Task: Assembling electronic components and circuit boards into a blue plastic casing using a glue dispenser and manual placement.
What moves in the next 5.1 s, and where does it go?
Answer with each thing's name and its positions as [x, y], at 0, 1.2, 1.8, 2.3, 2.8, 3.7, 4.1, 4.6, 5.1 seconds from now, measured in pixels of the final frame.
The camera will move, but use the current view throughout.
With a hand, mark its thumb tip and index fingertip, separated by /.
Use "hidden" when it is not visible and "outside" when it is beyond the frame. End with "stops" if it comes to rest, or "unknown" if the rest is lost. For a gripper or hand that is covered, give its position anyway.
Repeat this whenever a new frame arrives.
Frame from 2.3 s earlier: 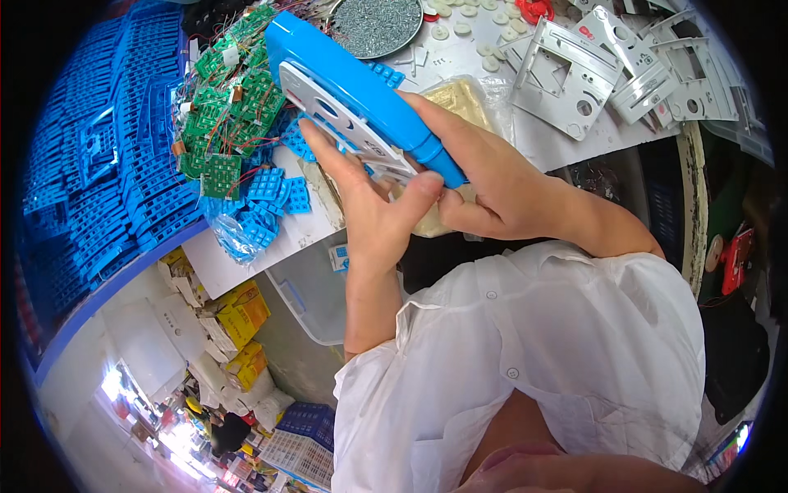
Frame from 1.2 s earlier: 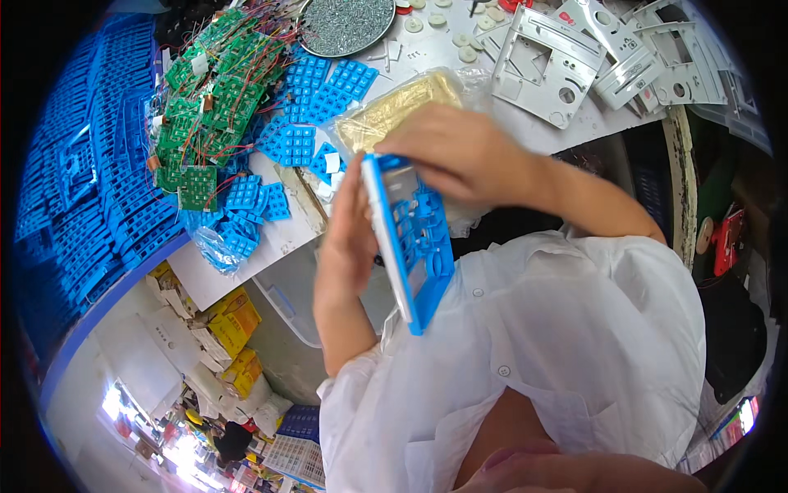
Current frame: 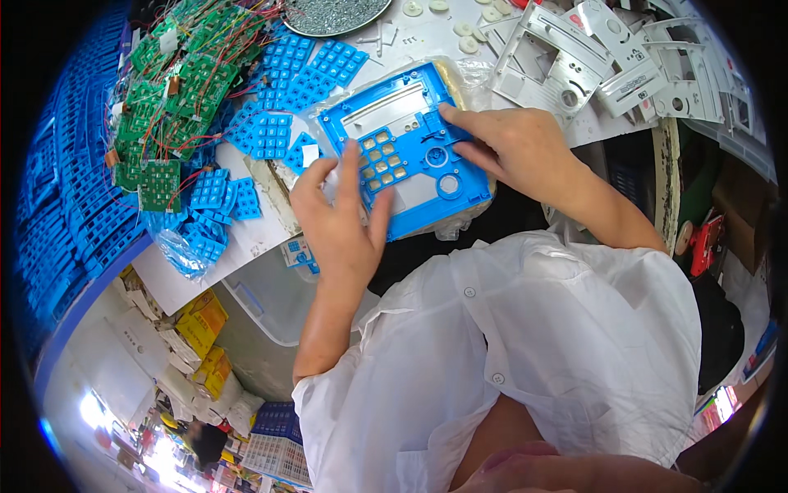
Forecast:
gray electric screwdriver: hidden hidden hidden hidden hidden [599, 196] [582, 174] [566, 148] [537, 150]
left hand: [376, 184]/[350, 142] [407, 203]/[413, 162] [407, 200]/[433, 167] [404, 133]/[408, 109] outside [450, 186]/[448, 179] [457, 197]/[442, 167] [449, 217]/[436, 169] [454, 216]/[437, 176]
right hand: [463, 151]/[446, 112] [446, 153]/[446, 145] [446, 150]/[448, 146] [686, 56]/[694, 41] unknown

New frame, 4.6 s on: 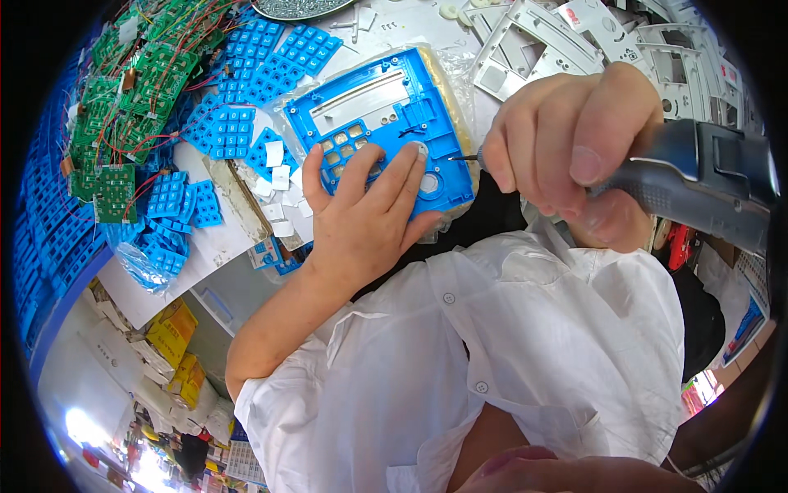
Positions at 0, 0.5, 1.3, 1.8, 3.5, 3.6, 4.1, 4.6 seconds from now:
gray electric screwdriver: [659, 175] [617, 168] [534, 180] [473, 262] hidden hidden hidden hidden
blue button keypad: [232, 133] [232, 133] [232, 133] [232, 133] [232, 133] [232, 133] [241, 128] [155, 197]
left hand: [427, 217]/[415, 166] [433, 216]/[415, 172] [422, 220]/[417, 168] [430, 211]/[413, 181] [260, 175]/[248, 172] [248, 156]/[226, 149] [244, 147]/[219, 142] [169, 195]/[159, 175]
right hand: [609, 279]/[591, 177] [573, 258]/[551, 151] [463, 208]/[464, 162] [403, 227]/[419, 200] unknown

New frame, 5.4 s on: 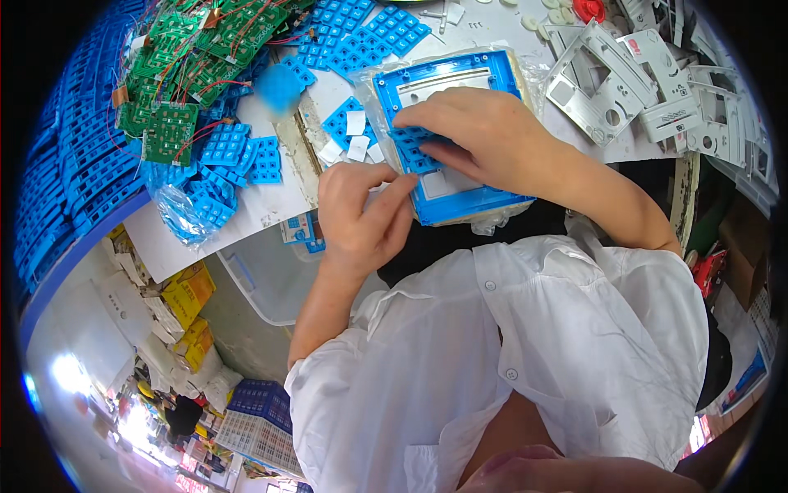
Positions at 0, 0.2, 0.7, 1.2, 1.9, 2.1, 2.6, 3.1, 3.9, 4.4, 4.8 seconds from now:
green and brown circuit board with wires: hidden hidden hidden [244, 21] [294, 33] [299, 26] [297, 113] [350, 147] [184, 112] [177, 153] [375, 139]
left hand: [392, 191]/[413, 175] [402, 194]/[420, 175] [286, 107]/[276, 86] [240, 58]/[224, 23] [318, 74]/outside [331, 107]/[185, 51] [291, 127]/[306, 106] [339, 161]/[336, 123] [156, 124]/[175, 88] [146, 187]/[161, 151] [364, 162]/[381, 122]
right hand: [433, 150]/[403, 123] [445, 149]/[409, 110] [461, 225]/[417, 141] [478, 227]/[447, 176] [418, 90]/[391, 61] [346, 9]/[333, 23] [327, 79]/[331, 89] [403, 92]/[368, 85] [387, 56]/[375, 47] [373, 94]/[352, 96] [464, 108]/[436, 115]

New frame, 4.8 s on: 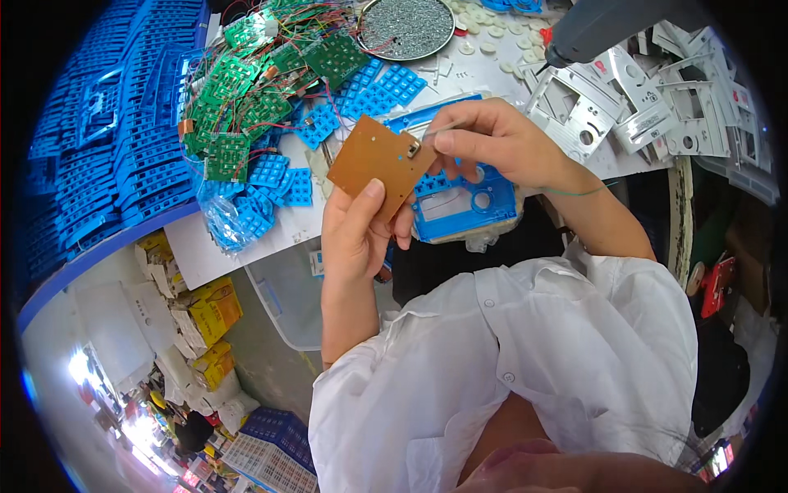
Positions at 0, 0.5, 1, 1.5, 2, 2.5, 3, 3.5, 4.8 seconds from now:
green and brown circuit board with wires: [379, 166] [351, 167] [350, 169] [390, 180] [498, 248] [491, 247] [447, 185] [437, 172] [431, 167]
left hand: [371, 182]/[386, 155] [336, 177]/[346, 144] [331, 181]/[343, 137] [377, 195]/[388, 166] [474, 265]/[476, 243] [474, 257]/[468, 245] [442, 267]/[438, 215] [450, 275]/[435, 208] [446, 248]/[429, 195]
right hand: [440, 141]/[424, 149] [452, 145]/[438, 149] [442, 159]/[433, 169] [538, 195]/[518, 199] [523, 284]/[497, 242] [516, 264]/[485, 215] [451, 171]/[448, 160] [437, 154]/[432, 143] [473, 201]/[440, 160]

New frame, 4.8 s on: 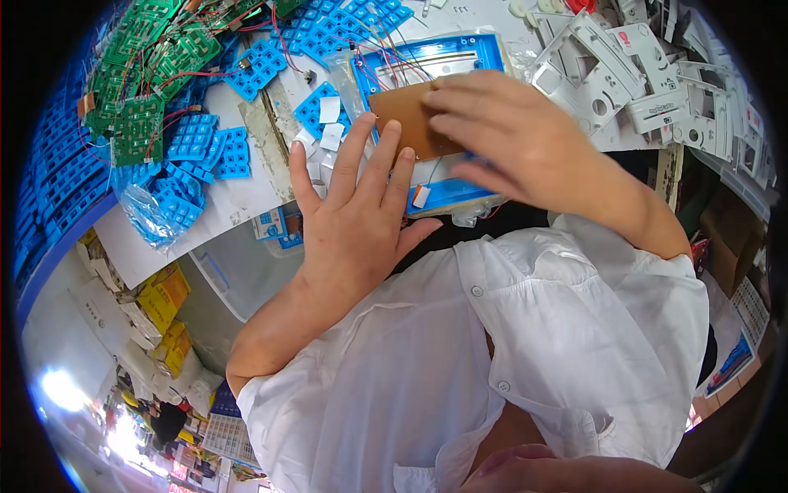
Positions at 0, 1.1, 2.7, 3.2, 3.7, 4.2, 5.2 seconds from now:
gray electric screwdriver: hidden outside [681, 109] [690, 121] [670, 110] [627, 113] [662, 156]
left hand: [425, 222]/[405, 157] outside [432, 142]/[425, 138] [434, 144]/[427, 141] [437, 145]/[426, 143] [402, 160]/[392, 157] [428, 158]/[427, 155]

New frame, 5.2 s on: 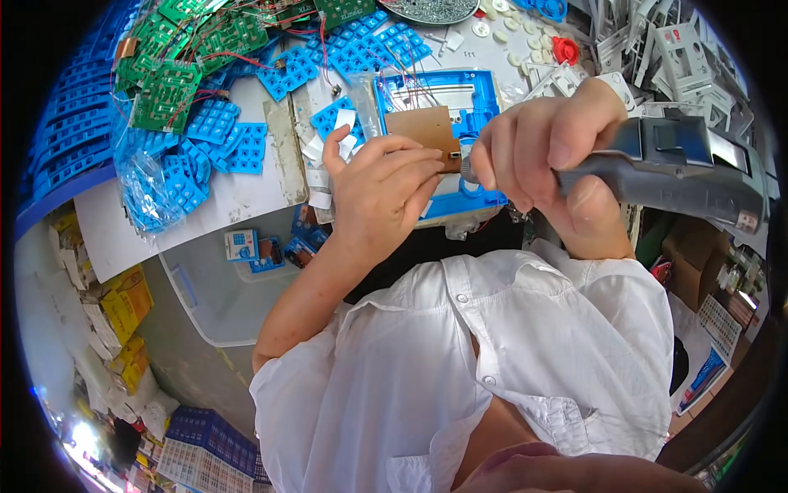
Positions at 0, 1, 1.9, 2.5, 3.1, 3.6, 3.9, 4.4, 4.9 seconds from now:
gray electric screwdriver: [628, 170] [587, 111] [650, 126] [600, 103] [620, 120] [548, 82] [524, 91] [622, 51] hidden
left hand: [432, 176]/[433, 172] [422, 163]/[415, 162] [454, 162]/[445, 160] [427, 166]/[424, 163] [427, 160]/[427, 152] [419, 182]/[409, 160] [422, 182]/[411, 162] [425, 220]/[413, 204] [418, 228]/[423, 211]
right hand: [569, 205]/[570, 148] [477, 117]/[497, 102] [657, 173]/[616, 107] [502, 104]/[507, 84] [605, 176]/[556, 105] [467, 106]/[450, 75] [384, 128]/[416, 103] [545, 44]/outside [446, 219]/[438, 205]

